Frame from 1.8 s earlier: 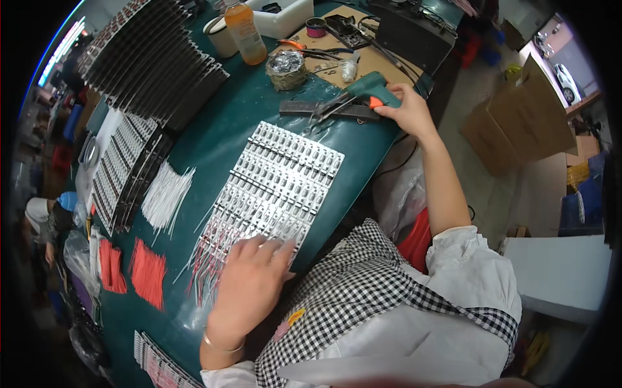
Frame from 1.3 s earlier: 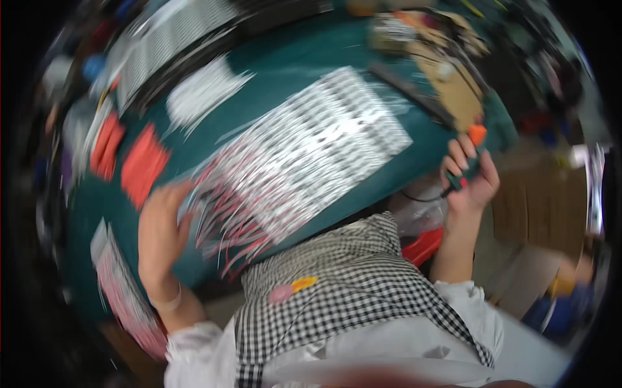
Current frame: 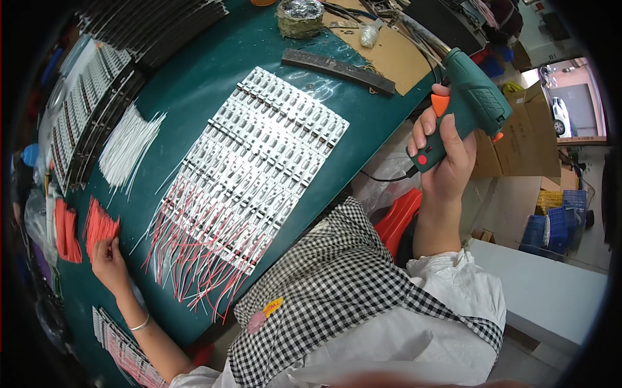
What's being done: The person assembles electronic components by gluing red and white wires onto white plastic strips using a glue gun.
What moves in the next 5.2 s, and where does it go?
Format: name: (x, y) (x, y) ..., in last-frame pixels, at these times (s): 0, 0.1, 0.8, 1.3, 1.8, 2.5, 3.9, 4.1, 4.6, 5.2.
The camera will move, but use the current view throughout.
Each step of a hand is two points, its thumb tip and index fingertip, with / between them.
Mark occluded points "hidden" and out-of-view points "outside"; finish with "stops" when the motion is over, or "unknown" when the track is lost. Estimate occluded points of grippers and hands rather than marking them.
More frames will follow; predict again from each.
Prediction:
green soldering gun with orange trigger: (470, 89) (478, 93) (408, 102) (318, 138) (303, 144) (348, 175) (337, 131) (331, 145) (340, 159) (317, 159)
small bunch of red wires: hidden hidden (92, 235) (217, 223) (235, 208) (178, 191) (186, 187) stops
left hand: (112, 239)/(111, 239) (112, 237)/(110, 238) (92, 235)/(90, 234) (216, 229)/(226, 230) (235, 213)/(245, 211) (202, 171)/(202, 166) (207, 173)/(210, 161) (207, 175)/(210, 162) (207, 173)/(208, 166) (210, 175)/(214, 165)
right hand: (451, 113)/(440, 87) (458, 121)/(444, 90) (402, 142)/(385, 102) (311, 196)/(299, 139) (292, 218)/(271, 158) (335, 239)/(328, 187) (326, 207)/(328, 161) (328, 212)/(335, 157) (336, 227)/(333, 171) (323, 213)/(324, 185)

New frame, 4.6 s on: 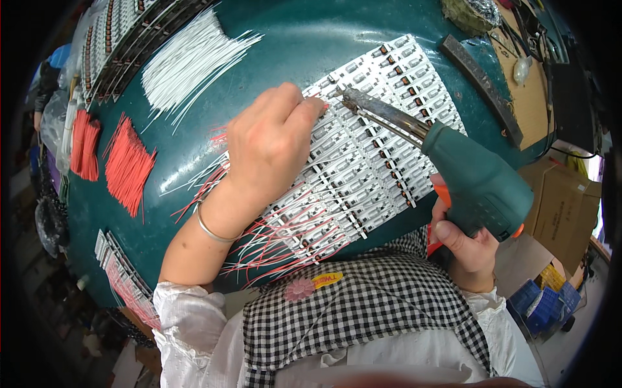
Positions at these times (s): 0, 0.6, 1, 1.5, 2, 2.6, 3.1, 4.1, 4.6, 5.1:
green soldering gun with orange trigger: (463, 167) (446, 157) (456, 127) (493, 156) (455, 182) (461, 142) (491, 129) (416, 63) (463, 169) (434, 170)
small bunch of red wires: (272, 122) (275, 122) (277, 119) (271, 120) (279, 126) (281, 125) (282, 126) (250, 132) (252, 141) (264, 134)
panel of white strips: (357, 148) (357, 148) (357, 148) (357, 148) (357, 148) (357, 148) (357, 148) (324, 123) (334, 122) (334, 122)
left hand: (308, 113)/(315, 107) (310, 116)/(320, 108) (311, 115)/(319, 105) (307, 115)/(314, 106) (314, 122)/(324, 113) (321, 113)/(327, 109) (325, 112)/(329, 109) (288, 103)/(288, 99) (284, 122)/(294, 116) (301, 116)/(304, 111)
right hand: (431, 228)/(447, 171) (429, 211)/(441, 185) (444, 193)/(453, 169) (464, 221)/(473, 160) (426, 229)/(432, 214) (444, 207)/(451, 171) (474, 197)/(477, 138) (419, 93)/(435, 60) (432, 222)/(433, 172) (406, 219)/(408, 178)

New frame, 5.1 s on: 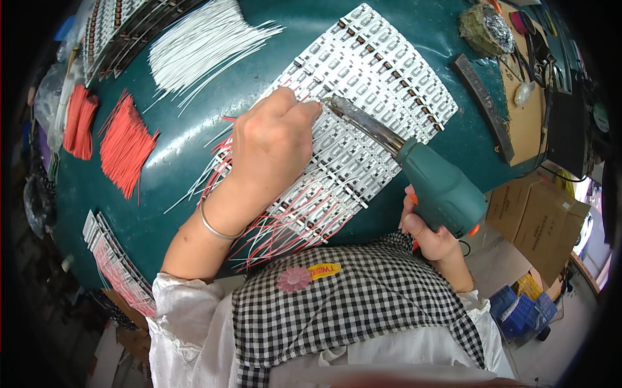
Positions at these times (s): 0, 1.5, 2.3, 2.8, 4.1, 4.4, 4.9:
green soldering gun with orange trigger: (431, 178) (441, 181) (458, 185) (448, 193) (465, 198) (453, 200) (440, 201)
small bunch of red wires: (272, 127) (284, 133) (285, 133) (296, 137) (301, 143) stops
left hand: (311, 112)/(315, 108) (314, 127)/(322, 121) (316, 119)/(322, 116) (320, 133)/(333, 127) (319, 134)/(336, 128) (328, 140)/(341, 134) (330, 138)/(334, 138)
right hand: (400, 221)/(406, 183) (413, 226)/(420, 188) (421, 228)/(428, 190) (416, 232)/(426, 194) (428, 237)/(438, 200) (422, 236)/(428, 213) (410, 232)/(421, 214)

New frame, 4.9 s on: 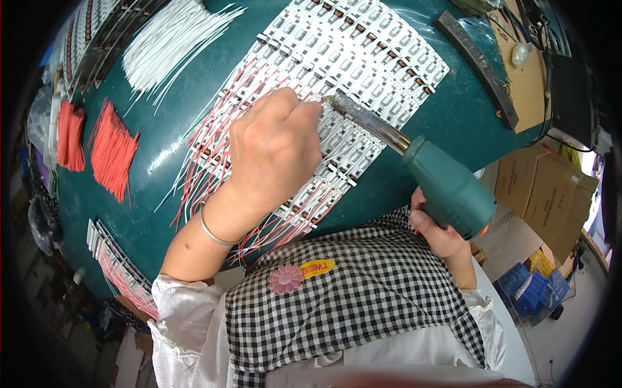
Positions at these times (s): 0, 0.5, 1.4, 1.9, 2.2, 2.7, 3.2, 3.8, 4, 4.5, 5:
green soldering gun with orange trigger: (439, 178) (461, 178) (443, 184) (476, 176) (470, 173) (486, 162) (478, 155) (448, 142) (435, 148) (460, 202) (447, 197)
small bunch of red wires: hidden hidden hidden hidden hidden (122, 166) (111, 162) (360, 156) (353, 158) (285, 143) (290, 143)
left hand: (308, 118)/(311, 118) (308, 114)/(314, 110) (311, 128)/(321, 120) (313, 125)/(324, 117) (307, 131)/(308, 129) (137, 157)/(132, 157) (115, 161)/(113, 156) (351, 166)/(356, 172) (355, 158)/(360, 163) (311, 133)/(326, 122) (324, 132)/(337, 124)
right hand: (409, 215)/(419, 195) (426, 221)/(432, 183) (413, 220)/(421, 196) (437, 221)/(442, 174) (434, 217)/(441, 165) (446, 204)/(454, 152) (445, 199)/(453, 148) (399, 193)/(407, 134) (392, 191)/(397, 158) (426, 241)/(431, 194) (415, 231)/(420, 201)

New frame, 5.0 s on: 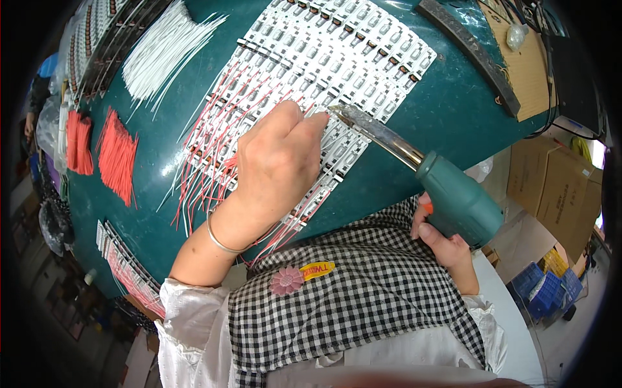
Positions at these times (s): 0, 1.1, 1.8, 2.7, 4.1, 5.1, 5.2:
green soldering gun with orange trigger: (450, 190) (461, 197) (467, 194) (472, 193) (453, 198) (474, 201) (474, 201)
small bunch of red wires: (280, 139) (293, 143) (298, 141) (298, 142) (309, 148) (306, 149) (313, 156)
left hand: (315, 126)/(325, 117) (319, 136)/(333, 126) (330, 127)/(336, 122) (322, 134)/(332, 126) (333, 143)/(344, 130) (332, 136)/(341, 130) (335, 138)/(347, 136)
right hand: (417, 227)/(421, 195) (428, 232)/(434, 193) (429, 225)/(439, 185) (435, 228)/(439, 187) (422, 225)/(430, 206) (441, 232)/(449, 190) (441, 232)/(449, 190)

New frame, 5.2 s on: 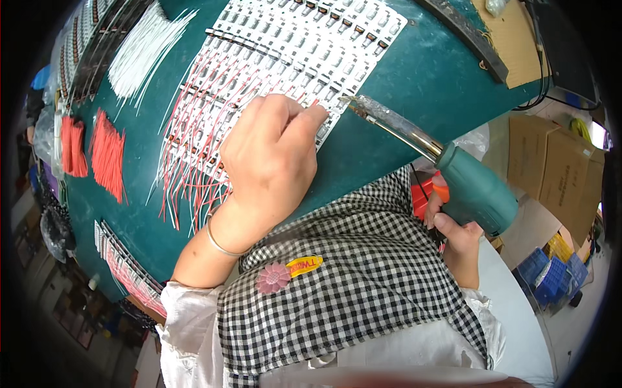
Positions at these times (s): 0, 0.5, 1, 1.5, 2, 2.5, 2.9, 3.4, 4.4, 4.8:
green soldering gun with orange trigger: (469, 181) (457, 183) (451, 184) (467, 180) (468, 177) (471, 176) (466, 182) (461, 183) (458, 183) (474, 180)
small bunch of red wires: (283, 139) (288, 136) (289, 135) (289, 136) (275, 143) (272, 139) (305, 141) (303, 142) stops
left hand: (307, 119)/(318, 115) (312, 127)/(321, 119) (311, 128)/(314, 128) (311, 128)/(313, 130) (300, 125)/(295, 118) (296, 118)/(289, 115) (323, 137)/(332, 120) (323, 141)/(329, 124) stops
right hand: (435, 217)/(441, 171) (425, 220)/(430, 185) (420, 217)/(425, 194) (431, 215)/(437, 170) (432, 212)/(440, 168) (435, 213)/(443, 168) (433, 222)/(438, 178) (429, 219)/(435, 183) (427, 216)/(437, 194) (439, 215)/(445, 176)

